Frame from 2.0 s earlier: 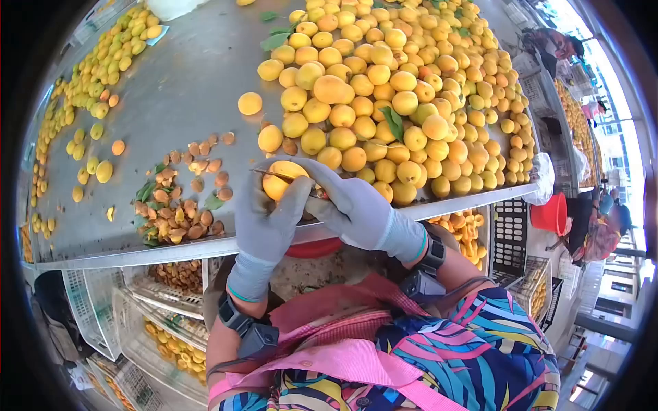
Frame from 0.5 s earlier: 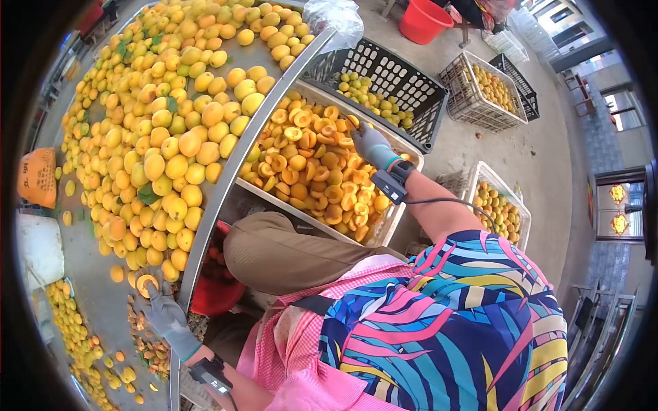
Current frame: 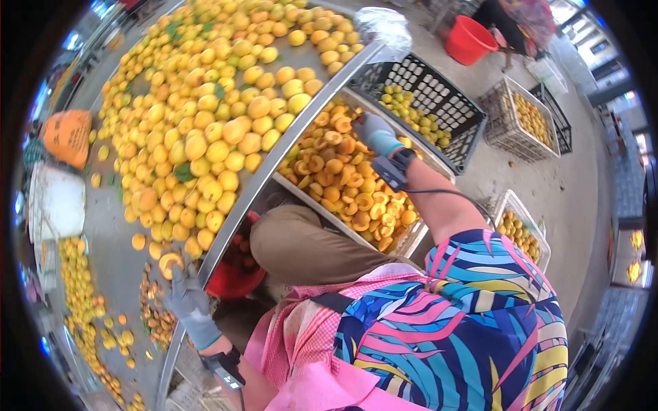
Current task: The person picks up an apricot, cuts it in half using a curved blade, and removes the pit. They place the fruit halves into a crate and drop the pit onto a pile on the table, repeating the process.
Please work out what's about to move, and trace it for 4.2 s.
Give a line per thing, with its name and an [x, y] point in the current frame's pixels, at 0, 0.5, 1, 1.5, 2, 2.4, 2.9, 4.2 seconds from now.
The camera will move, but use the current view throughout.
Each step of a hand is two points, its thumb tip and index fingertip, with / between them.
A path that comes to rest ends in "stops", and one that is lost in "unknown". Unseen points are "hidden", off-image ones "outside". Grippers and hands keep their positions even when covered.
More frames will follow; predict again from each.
curved knife with red handle: [357, 119] [272, 154] [144, 239] [121, 247] [121, 215] [147, 184] [157, 256] [282, 166]
apricot, cut to a half with pit: [171, 265] [192, 280] [182, 275] [175, 261] [172, 257] [158, 253] [155, 264] hidden
left hand: [176, 267]/[166, 256] [201, 275]/[189, 262] [189, 266]/[183, 259] [184, 252]/[172, 247] [179, 256]/[180, 240] [155, 248]/[163, 235] [168, 267]/[164, 253] [153, 290]/[152, 277]
right hand: [353, 121]/[364, 122] [255, 165]/[258, 165] [132, 262]/[132, 254] [120, 265]/[124, 263] [118, 219]/[136, 238] [138, 169]/[143, 186] [161, 268]/[161, 248] [274, 184]/[273, 173]

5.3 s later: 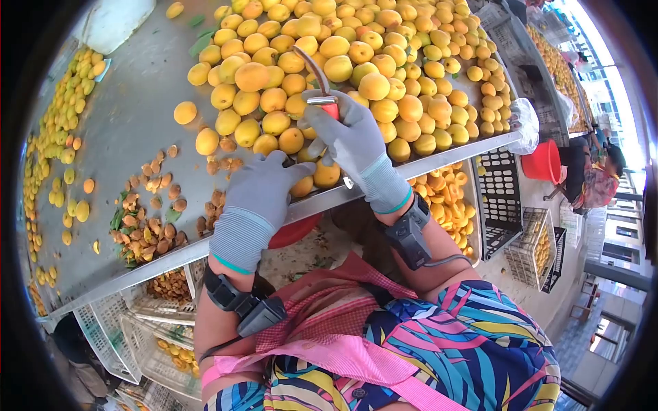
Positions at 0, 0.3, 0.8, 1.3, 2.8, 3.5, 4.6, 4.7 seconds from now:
curved knife with red handle: [326, 99] [335, 91] [294, 131] [265, 165] [257, 144] [273, 164] [264, 173] [261, 170]
yellow apricot: [326, 173] [326, 173] [245, 142] [229, 148] [247, 161] [240, 155] [231, 164] [236, 160]
left hand: [280, 194]/[302, 169] [287, 192]/[305, 165] [229, 147]/[244, 122] [201, 146]/[238, 129] [231, 166]/[246, 150] [208, 158]/[244, 137] [235, 173]/[235, 145] [232, 170]/[237, 146]
right hand: [312, 110]/[308, 102] [320, 99]/[317, 91] [294, 139]/[292, 105] [262, 185]/[261, 126] [259, 152]/[242, 136] [264, 179]/[262, 128] [261, 194]/[250, 134] [260, 191]/[253, 127]

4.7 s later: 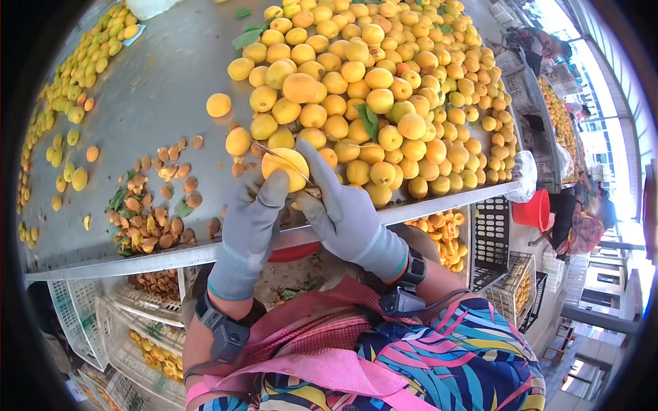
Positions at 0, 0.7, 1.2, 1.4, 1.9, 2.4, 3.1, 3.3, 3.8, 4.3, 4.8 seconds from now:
curved knife with red handle: [311, 186] [310, 188] [310, 188] [307, 189] [302, 194] [313, 195] [467, 214] [467, 256] [424, 283] [437, 259] [530, 214]
yellow apricot: [285, 170] [283, 171] [281, 170] [280, 172] [276, 177] [286, 181] [269, 186] [256, 173] [256, 181] [289, 191] [299, 219]
apricot half: hidden hidden hidden hidden hidden hidden [456, 198] [462, 247] [419, 279] hidden hidden
left hand: [284, 179]/[284, 155] [299, 177]/[279, 142] [296, 179]/[278, 150] [285, 174]/[287, 156] [299, 185]/[279, 154] [303, 190]/[291, 157] [260, 214]/[271, 188] [257, 175]/[260, 154] [261, 183]/[259, 162] [292, 198]/[292, 169] [312, 235]/[307, 196]
right hand: [305, 206]/[313, 142] [303, 206]/[311, 147] [299, 207]/[308, 145] [300, 207]/[308, 147] [302, 216]/[306, 154] [310, 213]/[309, 163] [467, 219]/[450, 219] [465, 260]/[457, 260] [425, 288]/[422, 281] [434, 268]/[427, 269] [521, 214]/[499, 210]

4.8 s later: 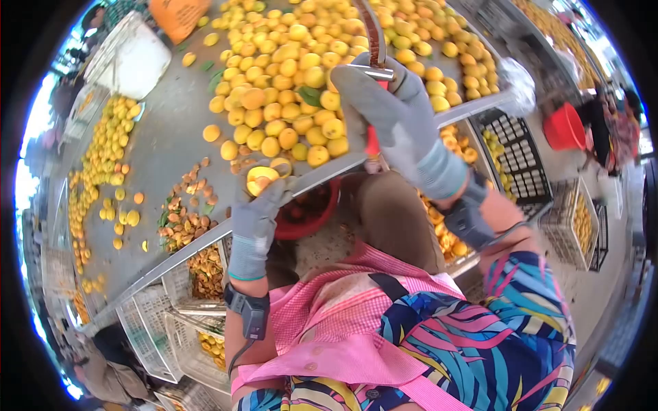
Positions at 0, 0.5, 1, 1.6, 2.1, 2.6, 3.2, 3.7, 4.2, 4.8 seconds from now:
curved knife with red handle: [377, 72] [269, 89] [225, 119] [231, 97] [266, 124] [261, 130] [392, 156] [501, 215] [440, 96] [342, 97]
yellow apricot: [262, 181] [258, 159] [270, 173] [272, 174] [243, 153] [236, 158] [368, 176] hidden hidden hidden
left hand: [274, 190]/[265, 164] [276, 155]/[270, 147] [290, 167]/[282, 156] [290, 183]/[297, 165] [259, 170]/[247, 140] [219, 161]/[233, 152] [307, 172]/[327, 147] [284, 177]/[298, 157] [255, 160]/[268, 147] [292, 129]/[306, 112]
right hand: [340, 76]/[339, 89] [230, 97]/[239, 97] [201, 144]/[208, 140] [223, 104]/[236, 129] [248, 135]/[260, 130] [256, 150]/[254, 150] [386, 177]/[375, 170] [496, 210]/[492, 214] [430, 108]/[432, 99] [320, 109]/[317, 113]

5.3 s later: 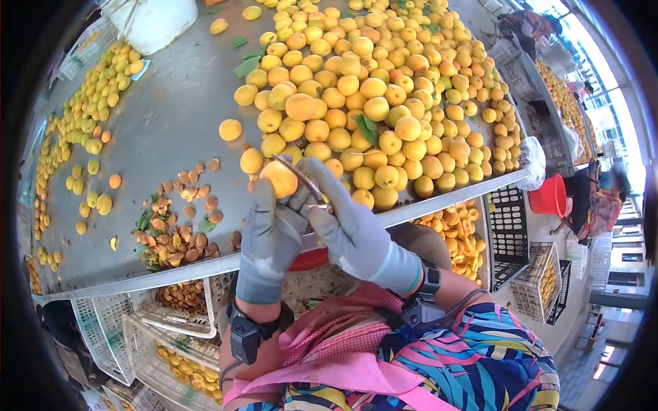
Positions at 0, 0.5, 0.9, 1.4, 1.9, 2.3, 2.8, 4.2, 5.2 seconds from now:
curved knife with red handle: [320, 201] [306, 206] [311, 200] [318, 196] [320, 203] [310, 192] [301, 200] [334, 196] [483, 268]
orange-yellow apricot: [278, 179] [276, 184] [285, 183] [288, 185] [299, 186] [285, 186] [286, 184] [292, 201] [421, 231]
apricot half: hidden hidden hidden hidden hidden hidden hidden [308, 180] [481, 251]
left hand: [256, 183]/[287, 161] [259, 192]/[282, 168] [272, 195]/[285, 169] [294, 199]/[290, 169] [306, 211]/[294, 184] [285, 192]/[294, 175] [284, 207]/[288, 182] [311, 200]/[296, 176] [429, 238]/[419, 208]
right hand: [314, 216]/[320, 163] [298, 222]/[307, 166] [305, 215]/[309, 154] [312, 214]/[306, 156] [317, 217]/[310, 165] [305, 204]/[300, 169] [299, 213]/[294, 166] [324, 212]/[315, 169] [484, 276]/[475, 250]

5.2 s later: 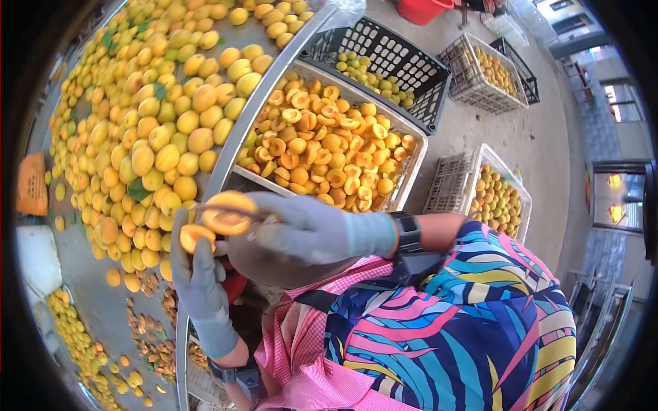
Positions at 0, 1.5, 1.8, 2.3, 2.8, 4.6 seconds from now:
curved knife with red handle: [262, 217] [143, 219] [77, 244] [95, 282] [89, 286] [306, 140]
orange-yellow apricot: [196, 238] [162, 271] [146, 272] [149, 275] [153, 275] [289, 158]
left hand: [201, 241]/[183, 219] [169, 265]/[161, 247] [152, 267]/[150, 256] [152, 265]/[143, 260] [157, 267]/[154, 256] [152, 280]/[151, 254]
right hand: [260, 233]/[232, 212] [139, 254]/[138, 253] [72, 256]/[67, 249] [98, 293]/[84, 279] [89, 297]/[95, 296] [296, 156]/[294, 152]

